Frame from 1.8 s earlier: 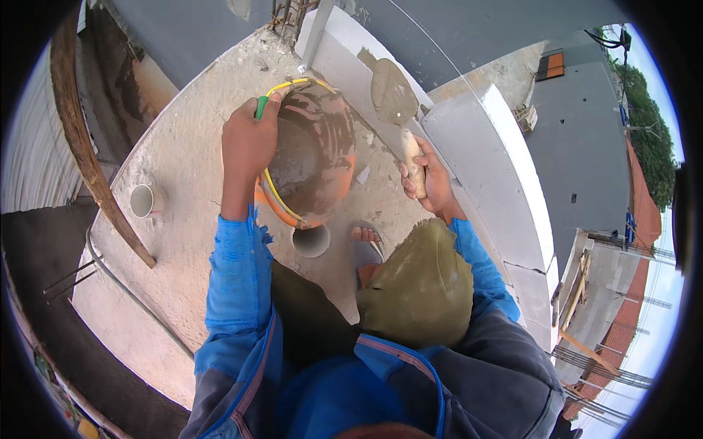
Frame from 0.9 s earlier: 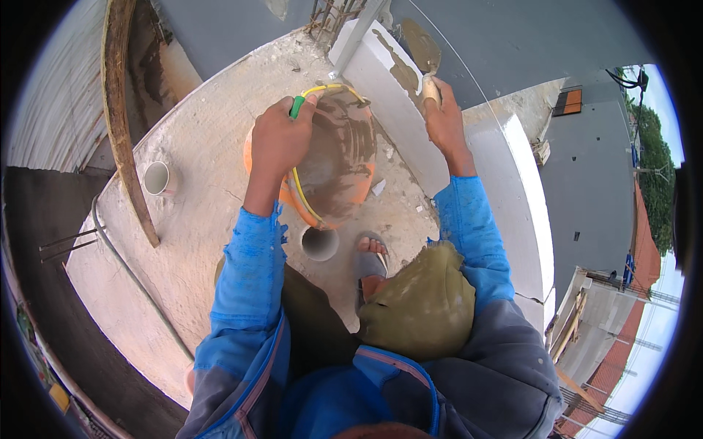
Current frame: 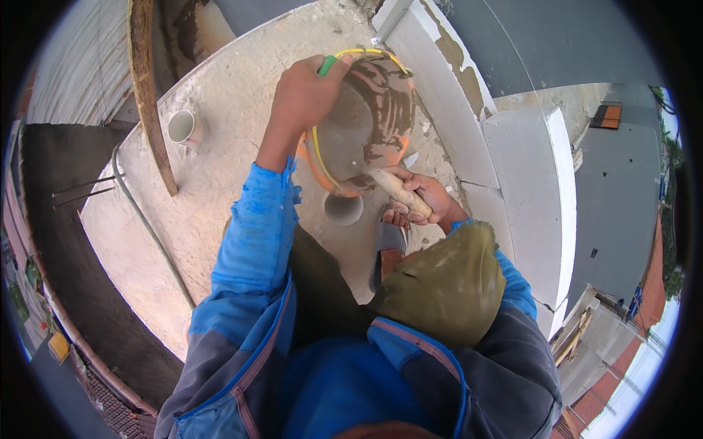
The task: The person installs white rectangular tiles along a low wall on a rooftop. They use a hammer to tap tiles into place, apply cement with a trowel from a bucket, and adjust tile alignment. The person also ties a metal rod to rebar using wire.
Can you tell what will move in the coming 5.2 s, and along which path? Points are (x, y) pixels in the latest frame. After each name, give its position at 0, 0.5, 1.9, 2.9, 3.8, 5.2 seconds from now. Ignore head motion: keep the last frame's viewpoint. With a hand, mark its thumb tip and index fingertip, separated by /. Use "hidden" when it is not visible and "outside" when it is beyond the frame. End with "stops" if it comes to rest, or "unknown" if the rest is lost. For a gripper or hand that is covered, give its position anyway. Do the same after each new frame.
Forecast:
wooden-handled trowel: (376, 177) (470, 64) (392, 170) (515, 125) (575, 107) (419, 153)
left hand: (347, 59)/(329, 79) (344, 52)/(331, 79) (338, 55)/(325, 73) (346, 45)/(332, 74) (380, 59)/(355, 81) (370, 56)/(348, 75)
right hand: (407, 185)/(377, 172) (479, 84)/(477, 68) (414, 204)/(405, 175) (528, 171)/(523, 149) (608, 156)/(597, 120) (454, 189)/(430, 163)

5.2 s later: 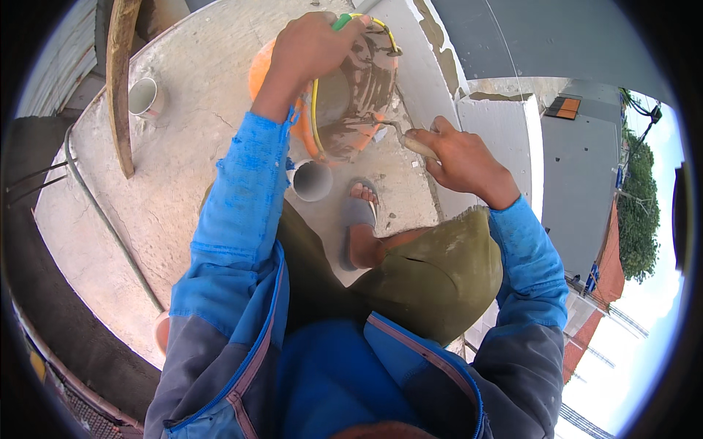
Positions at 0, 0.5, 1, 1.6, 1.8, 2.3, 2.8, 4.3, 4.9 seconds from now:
orange mortar bucket with yellow handle: (335, 90) (336, 90) (330, 82) (332, 83) (329, 85) (325, 76) (259, 73) (270, 66) (270, 66)
wooden-handled trowel: (389, 126) (347, 137) (384, 131) (560, 100) (554, 94) (380, 104) (293, 57) stops
white rectangular block: hidden hidden hidden hidden hidden hidden (453, 309) (617, 225) (578, 6)
left hand: (367, 22)/(335, 40) (365, 21)/(334, 36) (326, 7)/(304, 29) (357, 11)/(328, 34) (361, 15)/(328, 37) (301, 2)/(289, 21) (185, 64)/(190, 75) (202, 91)/(180, 85) (166, 266)/(157, 263)
right hand: (436, 159)/(413, 133) (379, 159)/(362, 130) (436, 162)/(406, 144) (597, 141)/(583, 112) (606, 133)/(582, 105) (437, 147)/(411, 128) (495, 236)/(497, 222) (586, 224)/(621, 181) (569, 3)/outside

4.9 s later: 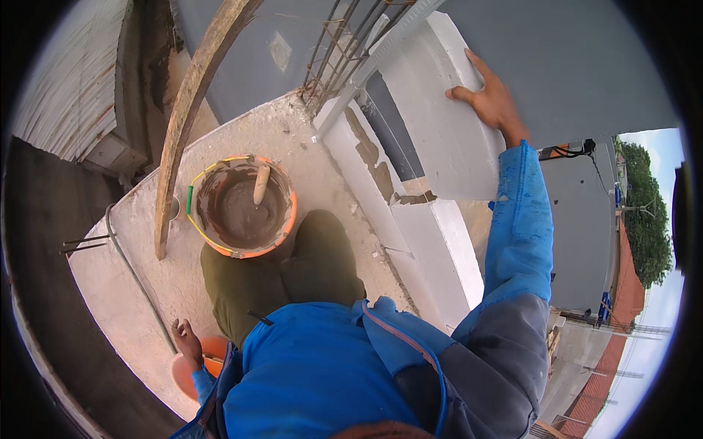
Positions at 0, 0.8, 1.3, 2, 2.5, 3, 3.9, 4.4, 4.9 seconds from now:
white rectangular block: (439, 110) (399, 137) (383, 142) (393, 154) (390, 156) (391, 157) (393, 164) (390, 164) (401, 156)
left hand: (184, 321)/(177, 318) (181, 326)/(170, 324) (177, 331)/(166, 329) (176, 312)/(163, 308) (166, 295)/(151, 291) (163, 300)/(149, 296) (168, 310)/(154, 308) (173, 321)/(159, 318) (221, 234)/(210, 215)
right hand: (454, 96)/(469, 59) (399, 120)/(412, 84) (383, 132)/(398, 98) (389, 146)/(406, 107) (389, 145)/(401, 106) (386, 147)/(396, 106) (390, 148)/(404, 108) (389, 151)/(402, 118) (500, 321)/(506, 310)

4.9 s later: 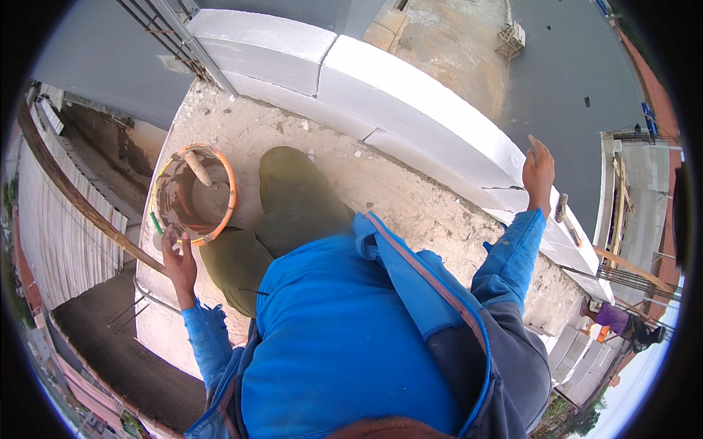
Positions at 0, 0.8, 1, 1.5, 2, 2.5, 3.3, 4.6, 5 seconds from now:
hammer with orange and black handle: (567, 219) (566, 218) (561, 223) (407, 229) (383, 219) (341, 64) (285, 29) (233, 4) (249, 5)
left hand: (183, 235)/(170, 227) (225, 223)/(212, 208) (233, 216)/(221, 201) (266, 61)/(266, 28) (280, 56)/(278, 30) (275, 44)/(285, 28) (278, 56)/(283, 34) (172, 50)/(192, 48) (197, 41)/(187, 50)
right hand: (533, 151)/(533, 135) (564, 218)/(564, 211) (559, 211)/(563, 206) (409, 202)/(402, 202) (384, 228)/(382, 221) (359, 61)/(360, 41) (338, 30)/outside (292, 25)/(278, 11) (301, 29)/(287, 15)

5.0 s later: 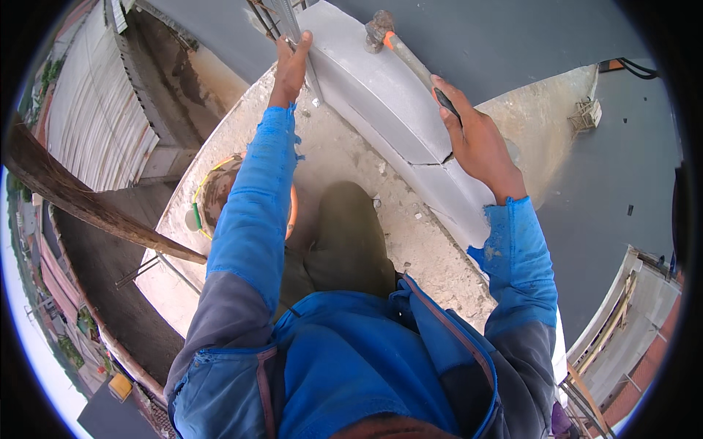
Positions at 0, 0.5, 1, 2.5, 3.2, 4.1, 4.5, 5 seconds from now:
hammer with orange and black handle: (422, 75) (472, 130) (467, 209) (420, 252) (376, 262) (412, 253) (406, 247) (495, 244)
left hand: (308, 35)/(288, 31) (314, 38)/(308, 28) (312, 34)/(297, 26) (302, 66)/(295, 53) (281, 287)/(275, 262) (319, 241)/(322, 211) (385, 126)/(447, 103) (391, 118)/(447, 99)
right hand: (447, 113)/(439, 81) (485, 168)/(481, 136) (465, 245)/(470, 227) (424, 264)/(433, 260) (442, 151)/(477, 105) (413, 252)/(423, 241) (408, 270)/(418, 264) (492, 276)/(497, 263)

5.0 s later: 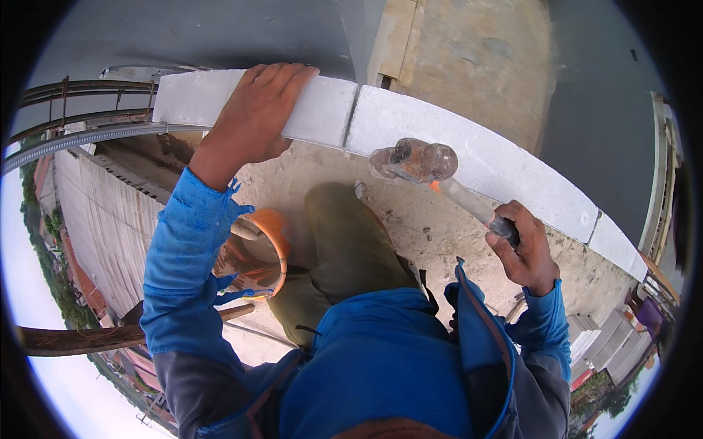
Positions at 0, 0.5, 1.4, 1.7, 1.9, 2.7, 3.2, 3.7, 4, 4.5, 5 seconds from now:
hammer with orange and black handle: (466, 201) (429, 87) (428, 86) (423, 83) (431, 77) (266, 56) (260, 81) (241, 91) (219, 96) (196, 67) (225, 102)
left hand: (285, 125)/(314, 67) (286, 121)/(315, 67) (284, 119)/(316, 67) (285, 123)/(315, 68) (298, 140)/(303, 82) (162, 118)/(175, 100) stops
right hand: (490, 233)/(494, 212) (470, 104)/(460, 75) (463, 107)/(449, 80) (459, 103)/(444, 77) (489, 110)/(468, 79) (431, 82)/(394, 33) (395, 99)/(344, 62) (373, 90)/(316, 62) (323, 86)/(266, 69) (307, 68)/(249, 53) (354, 105)/(296, 84)

